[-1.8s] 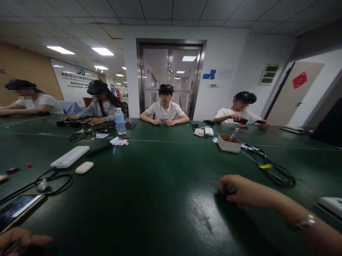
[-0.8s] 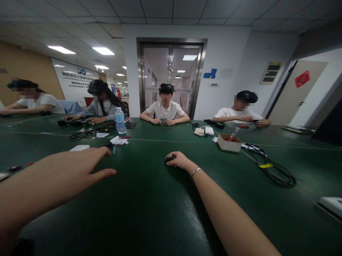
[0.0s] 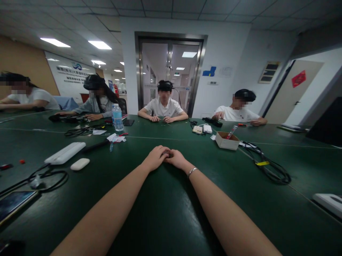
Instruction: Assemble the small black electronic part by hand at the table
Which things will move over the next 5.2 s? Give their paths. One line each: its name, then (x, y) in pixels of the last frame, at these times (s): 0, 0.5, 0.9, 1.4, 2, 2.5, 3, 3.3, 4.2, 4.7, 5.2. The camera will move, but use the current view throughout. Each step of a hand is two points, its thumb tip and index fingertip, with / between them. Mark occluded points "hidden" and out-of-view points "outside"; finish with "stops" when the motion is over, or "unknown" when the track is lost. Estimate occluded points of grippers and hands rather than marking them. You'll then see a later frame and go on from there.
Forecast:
left hand: (167, 154)/(171, 151) (162, 151)/(165, 150) (163, 151)/(164, 149) (165, 153)/(163, 151) (164, 154)/(162, 152) (165, 152)/(162, 152) (164, 150)/(163, 154) (163, 148)/(163, 155) (161, 145)/(161, 155) (163, 149)/(163, 154) (162, 148)/(163, 149)
right hand: (163, 161)/(166, 159) (163, 157)/(165, 154) (162, 157)/(164, 157) (169, 152)/(167, 150) (169, 152)/(168, 150) (169, 153)/(168, 150) (168, 154)/(168, 149) (167, 154)/(168, 149) (166, 154)/(168, 148) (167, 151)/(168, 149) (168, 149)/(168, 150)

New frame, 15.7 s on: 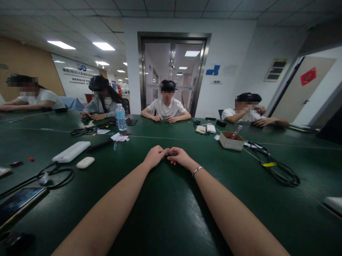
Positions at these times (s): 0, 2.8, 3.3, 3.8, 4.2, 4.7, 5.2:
left hand: (169, 149)/(166, 158) (173, 153)/(172, 151) (170, 152)/(170, 151) (170, 152)/(169, 151) (163, 146)/(164, 146) stops

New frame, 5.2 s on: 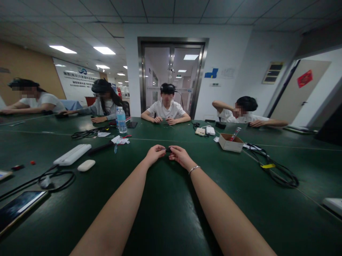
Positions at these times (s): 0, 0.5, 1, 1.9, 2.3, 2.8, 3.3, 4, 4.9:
left hand: (167, 151)/(165, 149) (167, 151)/(165, 150) (167, 152)/(165, 152) (166, 150)/(165, 155) (166, 149)/(164, 155) (164, 146)/(163, 157) (166, 150)/(166, 151) stops

